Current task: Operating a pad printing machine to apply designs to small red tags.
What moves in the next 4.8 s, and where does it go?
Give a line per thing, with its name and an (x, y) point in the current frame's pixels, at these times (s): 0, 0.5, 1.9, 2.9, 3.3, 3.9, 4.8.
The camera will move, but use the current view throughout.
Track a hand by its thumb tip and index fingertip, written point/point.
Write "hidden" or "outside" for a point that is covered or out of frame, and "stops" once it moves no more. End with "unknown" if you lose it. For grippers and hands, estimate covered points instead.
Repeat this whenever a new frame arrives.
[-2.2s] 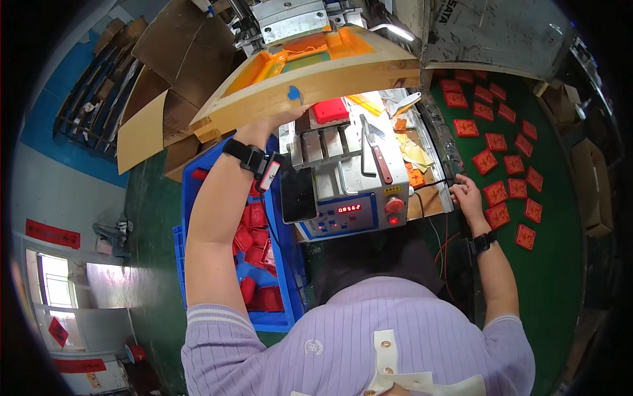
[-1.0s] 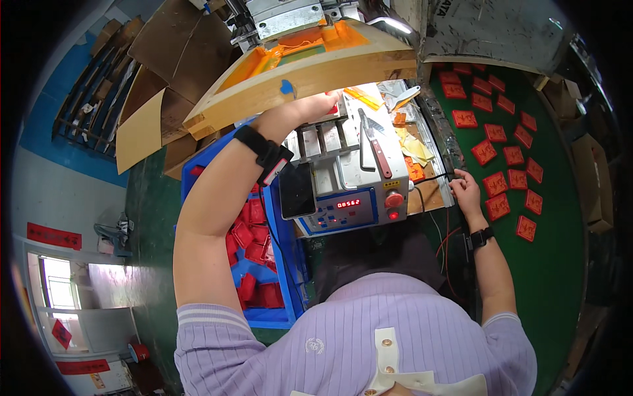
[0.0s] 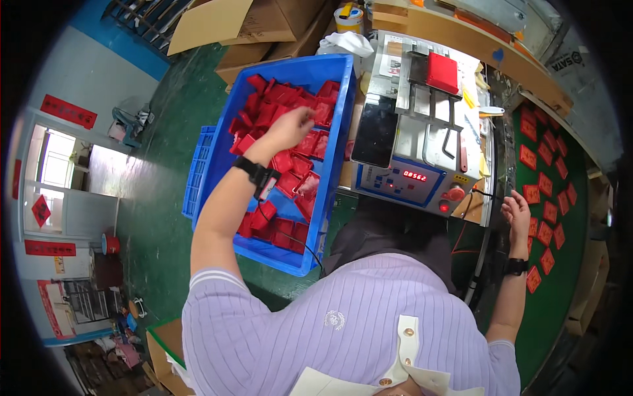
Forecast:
small red plastic box: (442, 73) hidden (468, 75) (525, 276) (511, 292) stops
small red plastic box: hidden hidden (413, 75) (445, 79) (445, 79) (448, 76) (453, 73)
small red plastic box: hidden hidden hidden hidden hidden (315, 126) (395, 78)
left hand: (313, 122)/(313, 115) (311, 152)/(311, 122) (408, 45)/(410, 44) (314, 78)/(317, 90) (322, 111)/(318, 101) (320, 137)/(311, 127) (388, 60)/(393, 50)
right hand: (511, 198)/(512, 191) (513, 184)/(511, 176) (464, 94)/(466, 62) (517, 281)/(534, 272) (531, 258)/(546, 249) (524, 161)/(532, 142) (441, 90)/(442, 53)

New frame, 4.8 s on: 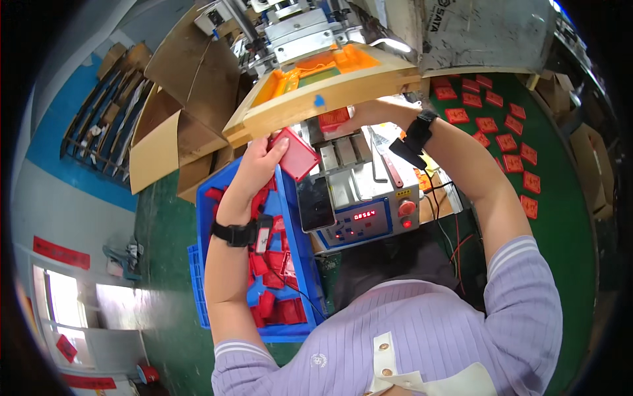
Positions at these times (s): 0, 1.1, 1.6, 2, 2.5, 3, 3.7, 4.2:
small red plastic box: (334, 119) (525, 169) (515, 199) stops
small red plastic box: (295, 153) (333, 125) hidden hidden hidden (331, 120) (468, 103) (546, 207)
small red plastic box: hidden hidden hidden hidden (244, 208) (300, 145) (335, 119) (335, 119)
left hand: (283, 141)/(286, 129) (251, 198)/(261, 215) (276, 228)/(274, 209) (284, 223)/(284, 212) (241, 199)/(238, 190) (285, 126)/(289, 118) (358, 158)/(358, 130) (250, 207)/(255, 211)
right hand: (339, 135)/(327, 101) (521, 166)/(522, 157) (516, 139)/(523, 130) (472, 126)/(471, 107) (398, 121)/(391, 102) (343, 131)/(331, 100) (468, 120)/(473, 87) (550, 190)/(553, 187)

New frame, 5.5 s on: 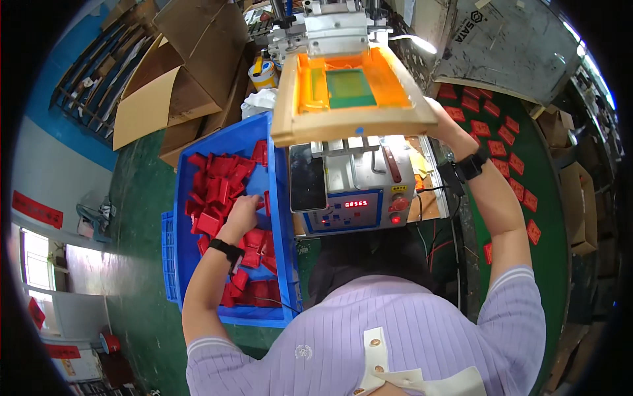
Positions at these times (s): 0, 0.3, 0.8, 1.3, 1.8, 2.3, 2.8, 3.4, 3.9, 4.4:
small red plastic box: (348, 101) (348, 101) (414, 100) (464, 126) (535, 233) hidden hidden (530, 244) stops
small red plastic box: hidden (250, 180) (341, 110) (349, 101) (349, 101) hidden hidden (350, 102) (499, 166) (510, 228)
small red plastic box: hidden hidden hidden hidden hidden hidden (226, 197) (235, 184) (245, 164) (324, 117)
left hand: (256, 211)/(260, 203) (248, 180)/(248, 168) (341, 89)/(336, 78) (364, 147)/(370, 134) (226, 172)/(229, 173) (242, 205)/(239, 200) (226, 209)/(223, 194) (229, 171)/(227, 160) (236, 150)/(243, 141) (327, 93)/(328, 84)
right hand: (404, 116)/(401, 103) (370, 118)/(369, 85) (412, 121)/(412, 80) (459, 147)/(465, 109) (527, 230)/(534, 223) (518, 176)/(528, 164) (426, 130)/(426, 103) (350, 128)/(337, 84) (485, 178)/(501, 153) (511, 210)/(528, 195)

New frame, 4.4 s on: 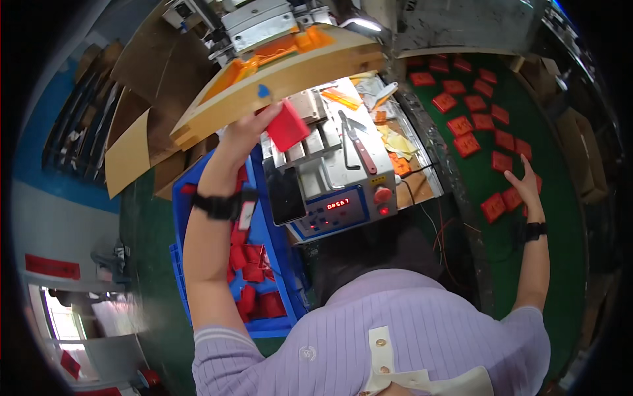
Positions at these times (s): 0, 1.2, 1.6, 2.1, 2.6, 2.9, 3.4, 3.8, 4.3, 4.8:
small red plastic box: (287, 126) (319, 98) hidden hidden hidden (300, 109) (420, 77) (509, 134) (531, 170) (529, 174)
small red plastic box: hidden hidden (250, 176) (242, 204) (235, 179) (264, 139) (310, 112) (302, 107) stops
left hand: (275, 106)/(278, 95) (237, 183)/(234, 174) (256, 191)/(255, 177) (245, 216)/(239, 213) (210, 168)/(221, 154) (247, 119)/(255, 113) (304, 109)/(301, 92) (283, 176)/(300, 178) (231, 196)/(232, 187) (254, 207)/(251, 201)
right hand: (507, 175)/(522, 154) (465, 158)/(461, 137) (479, 164)/(476, 144) (416, 137)/(410, 120) (344, 111)/(337, 91) (312, 119)/(305, 93) (418, 100)/(416, 61) (503, 143)/(512, 125) (529, 157)/(544, 157) (468, 109)/(471, 91)

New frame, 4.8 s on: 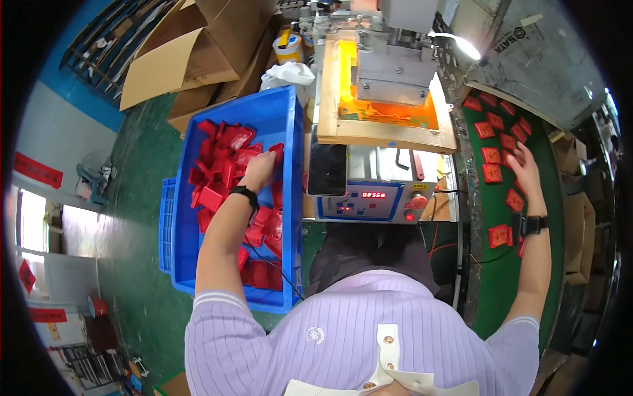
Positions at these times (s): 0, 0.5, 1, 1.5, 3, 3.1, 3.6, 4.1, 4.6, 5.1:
small red plastic box: (537, 234) (543, 237) (562, 249) stops
small red plastic box: (386, 88) (388, 87) (389, 86) (519, 125) (501, 194) stops
small red plastic box: hidden (255, 149) (333, 104) (390, 95) hidden hidden hidden (406, 83) (511, 124) (518, 193)
small red plastic box: hidden hidden hidden hidden hidden hidden (254, 157) (336, 103) (377, 94) (397, 93)
left hand: (274, 166)/(273, 160) (247, 145)/(249, 126) (319, 85)/(327, 77) (373, 93)/(378, 78) (290, 196)/(294, 184) (288, 192)/(292, 181) (253, 170)/(256, 156) (329, 76)/(334, 61) (380, 78)/(378, 63) (360, 165)/(366, 173)
right hand: (512, 159)/(519, 144) (435, 116)/(432, 92) (394, 105)/(390, 72) (510, 142)/(523, 110) (475, 159)/(485, 131) (461, 151)/(468, 122) (418, 121)/(416, 90) (403, 99)/(405, 70) (494, 144)/(506, 106) (509, 209)/(525, 180)

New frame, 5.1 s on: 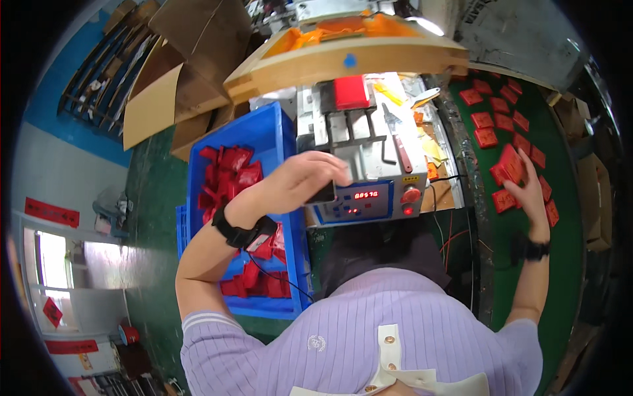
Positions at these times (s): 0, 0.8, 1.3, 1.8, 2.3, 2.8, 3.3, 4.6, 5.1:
small red plastic box: (510, 165) (508, 237) (508, 237) (508, 237) (508, 237) (508, 237) (508, 237) hidden hidden
small red plastic box: (351, 92) hidden hidden hidden hidden (471, 93) (533, 209) hidden hidden
small red plastic box: hidden hidden (258, 206) (263, 169) (327, 103) (357, 92) (350, 86) hidden (348, 92)
small red plastic box: hidden hidden hidden hidden hidden hidden hidden (246, 182) (287, 130)
left hand: (327, 171)/(338, 177) (276, 246)/(290, 230) (253, 208)/(254, 192) (246, 162)/(256, 142) (315, 79)/(317, 71) (359, 96)/(352, 79) (248, 167)/(254, 176) (238, 187)/(237, 174) (265, 126)/(281, 104)
right hand: (508, 184)/(520, 149) (516, 176)/(524, 157) (466, 131)/(470, 105) (402, 116)/(392, 85) (377, 90)/(371, 60) (467, 117)/(472, 73) (528, 221)/(541, 206) (418, 102)/(414, 82) (356, 106)/(349, 78)

